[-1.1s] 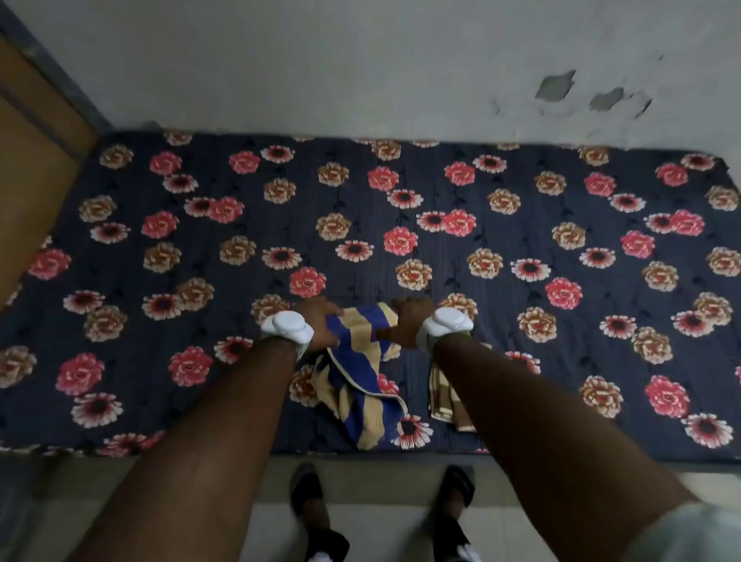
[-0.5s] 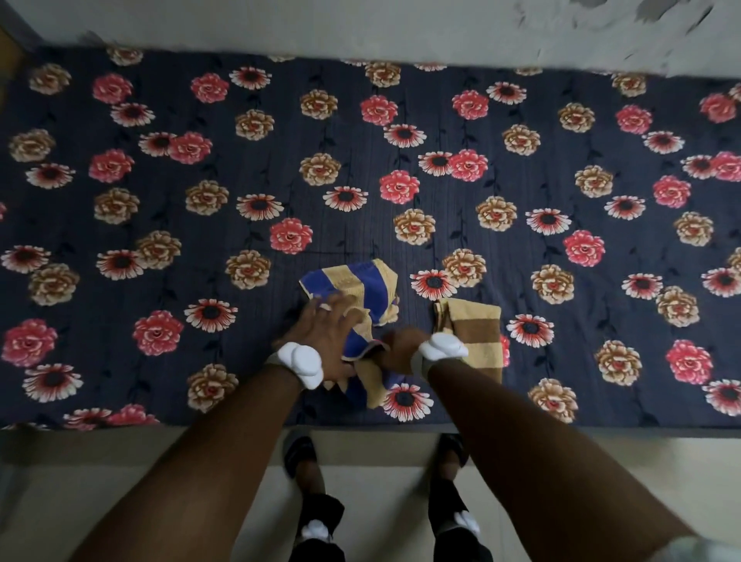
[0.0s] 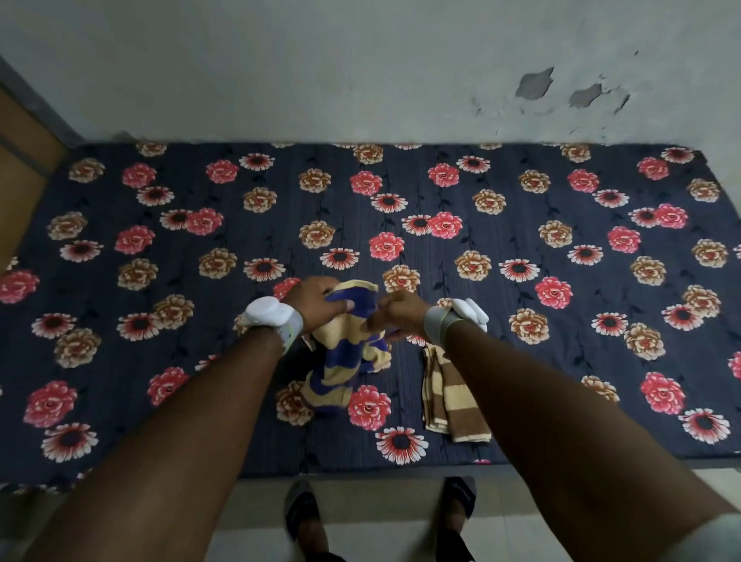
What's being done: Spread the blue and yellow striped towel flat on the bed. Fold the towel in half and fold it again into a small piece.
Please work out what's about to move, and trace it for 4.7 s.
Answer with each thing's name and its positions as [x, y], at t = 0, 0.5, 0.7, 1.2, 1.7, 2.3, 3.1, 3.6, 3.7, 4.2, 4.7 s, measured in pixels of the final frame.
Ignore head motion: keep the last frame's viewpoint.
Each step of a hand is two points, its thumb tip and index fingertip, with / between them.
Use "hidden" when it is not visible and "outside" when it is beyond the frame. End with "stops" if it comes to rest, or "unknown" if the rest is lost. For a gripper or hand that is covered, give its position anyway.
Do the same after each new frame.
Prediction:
blue and yellow striped towel: [344, 344] [341, 324] [342, 308] [340, 201] [337, 142] [356, 324] [353, 289] [369, 286] [384, 279] [393, 281] [388, 286]
left hand: [352, 313]/[344, 305] [335, 254]/[347, 253] [295, 221]/[301, 218] [225, 94]/[242, 87] [230, 113]/[248, 108] [284, 410]/[289, 409] [308, 301]/[280, 293] [346, 276]/[340, 268] [383, 275]/[380, 267] [383, 298]/[379, 279] [356, 334]/[371, 299]
right hand: [366, 324]/[369, 319] [351, 338]/[357, 330] [381, 338]/[385, 334] [427, 93]/[418, 92] [446, 129]/[437, 130] [422, 384]/[422, 379] [389, 308]/[385, 278] [389, 336]/[392, 304] [391, 344]/[398, 318] [416, 330]/[419, 314] [421, 329]/[411, 307]

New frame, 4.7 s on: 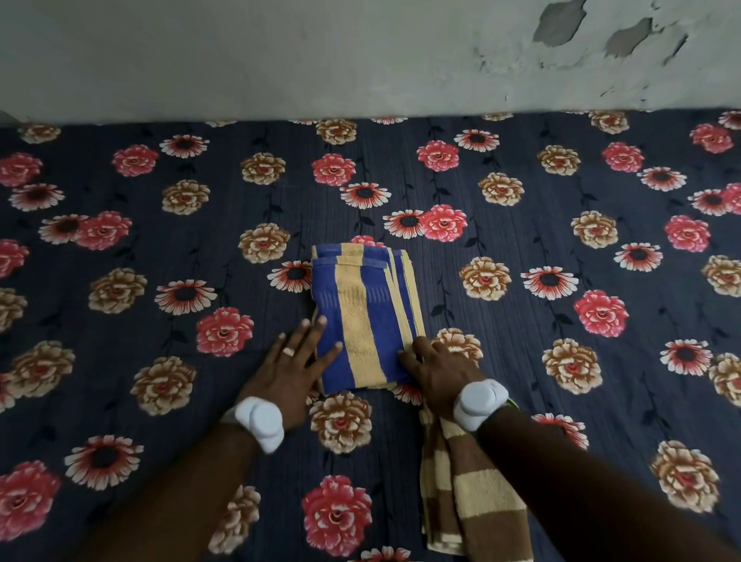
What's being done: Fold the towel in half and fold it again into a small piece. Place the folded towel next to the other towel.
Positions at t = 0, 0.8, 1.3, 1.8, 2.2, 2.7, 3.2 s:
blue and yellow striped towel: [364, 315] [371, 382] [371, 368] [363, 366] [432, 384] [475, 499] [633, 458]
left hand: [317, 391]/[339, 337] [344, 389]/[335, 369] [338, 354]/[311, 349] [341, 347]/[344, 309] [431, 383]/[427, 359] [474, 473]/[418, 444] [655, 423]/[584, 397]
right hand: [415, 380]/[398, 345] [412, 361]/[417, 373] [400, 342]/[412, 331] [356, 355]/[351, 309] [446, 358]/[441, 347] [492, 475]/[518, 449] [660, 425]/[658, 411]

